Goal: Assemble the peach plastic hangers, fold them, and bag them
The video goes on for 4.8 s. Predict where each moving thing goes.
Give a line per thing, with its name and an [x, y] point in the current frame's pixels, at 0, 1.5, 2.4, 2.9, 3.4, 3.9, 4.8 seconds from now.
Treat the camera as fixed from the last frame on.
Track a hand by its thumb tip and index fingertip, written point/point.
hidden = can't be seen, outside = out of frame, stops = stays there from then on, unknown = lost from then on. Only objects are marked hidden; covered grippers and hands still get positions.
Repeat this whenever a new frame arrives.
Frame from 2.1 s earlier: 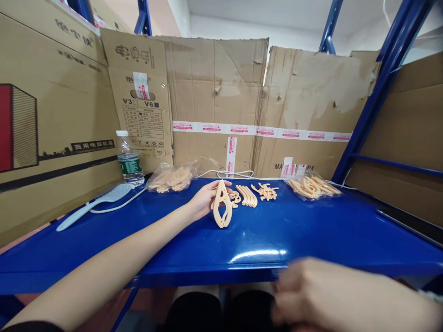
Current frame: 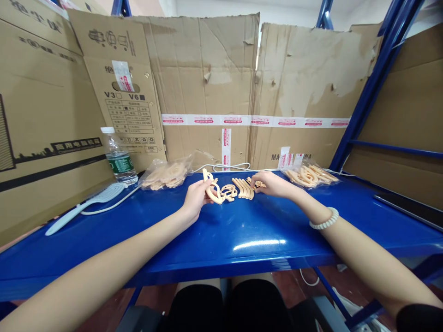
peach folding plastic hanger: [212, 188] [221, 200] [224, 191] [220, 201] [207, 217] [205, 212] [215, 191]
left hand: [214, 179]/[216, 185] [229, 190]/[223, 201] [222, 188]/[226, 191] [226, 197]/[225, 195] [225, 194]/[225, 199] [218, 185]/[219, 194] [208, 178]/[207, 184]
right hand: [258, 189]/[253, 190] [234, 209]/[231, 211] [237, 185]/[238, 183] [231, 196]/[232, 204] [232, 196]/[241, 207] [268, 169]/[260, 172] [235, 201]/[232, 198]

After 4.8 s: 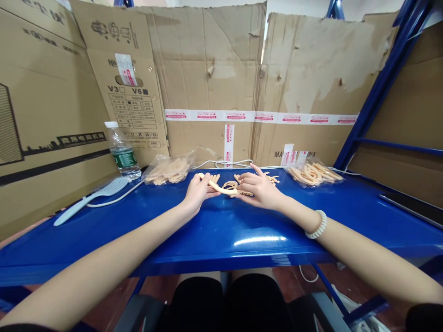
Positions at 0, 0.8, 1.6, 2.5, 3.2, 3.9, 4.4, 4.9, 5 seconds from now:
peach folding plastic hanger: [217, 187] [226, 193] [228, 196] [198, 190] hidden hidden hidden hidden hidden
left hand: [211, 174]/[209, 179] [234, 197]/[231, 197] [225, 197]/[228, 199] [195, 189]/[203, 191] [215, 196]/[221, 189] [214, 195]/[218, 188] [211, 191]/[214, 185] [212, 189]/[216, 184] [213, 188]/[216, 183]
right hand: [237, 197]/[234, 194] [234, 199]/[237, 197] [231, 206]/[235, 201] [236, 186]/[235, 186] [233, 192]/[229, 187] [246, 193]/[244, 190] [225, 194]/[222, 191] [250, 178]/[245, 171] [258, 184]/[252, 176]

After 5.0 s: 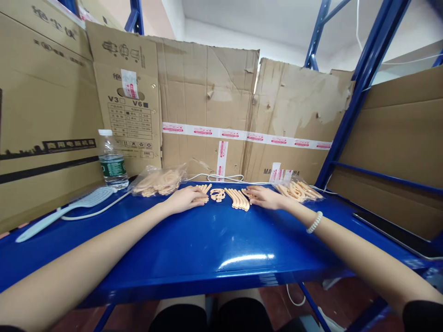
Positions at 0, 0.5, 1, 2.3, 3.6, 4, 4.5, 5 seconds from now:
left hand: [205, 202]/[208, 197] [205, 200]/[208, 196] [205, 200]/[208, 196] [200, 202]/[204, 192] [188, 198]/[198, 193] [189, 198]/[198, 195] [190, 200]/[194, 199] [191, 203]/[196, 202]
right hand: [249, 200]/[243, 192] [248, 196]/[243, 187] [249, 196]/[246, 186] [253, 194]/[251, 187] [252, 193]/[250, 189] [249, 194]/[246, 191] [230, 194]/[226, 193] [219, 198]/[217, 199]

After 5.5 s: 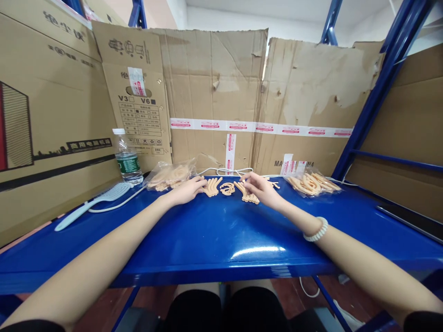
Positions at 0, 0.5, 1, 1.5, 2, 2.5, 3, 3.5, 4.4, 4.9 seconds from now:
peach plastic hanger arm: [204, 188] [203, 167] [212, 172] [216, 188] [207, 190] [209, 194] [209, 194] [210, 185] stops
peach plastic hanger hook: hidden [239, 178] [239, 171] [236, 177] [238, 180] [233, 183] [234, 184] [236, 182] [230, 180] [225, 180]
left hand: [204, 189]/[206, 191] [211, 176]/[210, 178] [222, 191]/[215, 188] [232, 200]/[226, 192] [230, 200]/[220, 198] [231, 202]/[221, 201] [231, 204]/[221, 202] [228, 197]/[221, 188] [233, 199]/[228, 195] [230, 196]/[225, 194]
right hand: [242, 184]/[239, 182] [238, 197]/[233, 189] [237, 186]/[235, 182] [232, 190]/[237, 187] [233, 194]/[235, 193] [231, 197]/[232, 196] [228, 199]/[232, 195] [227, 197]/[231, 194] [228, 192]/[230, 188] [246, 180]/[243, 178]

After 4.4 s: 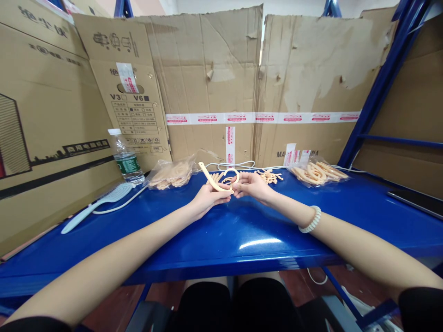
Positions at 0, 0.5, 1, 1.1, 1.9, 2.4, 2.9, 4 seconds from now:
peach plastic hanger hook: [231, 174] [226, 175] [228, 175] [228, 175] [222, 183] hidden hidden hidden
peach plastic hanger arm: hidden [241, 176] [240, 175] [241, 176] [232, 168] [235, 170] [240, 172] [235, 176]
right hand: [229, 187]/[232, 182] [248, 173]/[245, 172] [244, 185]/[242, 188] [245, 182]/[242, 185] [238, 181]/[238, 170] [231, 191]/[230, 184] [232, 194]/[230, 187] [229, 195]/[230, 191]

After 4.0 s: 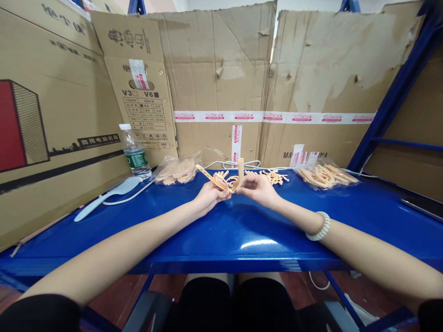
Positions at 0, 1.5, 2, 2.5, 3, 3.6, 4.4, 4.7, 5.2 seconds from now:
peach plastic hanger arm: [213, 179] [217, 180] [222, 203] [223, 197] [222, 194] stops
peach plastic hanger hook: hidden [234, 171] [237, 193] [236, 188] stops
peach plastic hanger arm: [240, 174] [254, 184] [255, 202] [255, 197] [255, 193] stops
left hand: [232, 194]/[228, 187] [214, 181]/[212, 177] [208, 205]/[208, 201] [211, 198]/[208, 196] [210, 195]/[208, 193] [205, 195]/[205, 193] stops
right hand: [234, 193]/[234, 189] [265, 186]/[265, 183] [272, 203]/[269, 201] [270, 200]/[268, 198] [272, 195]/[269, 193] [274, 197]/[272, 195] stops

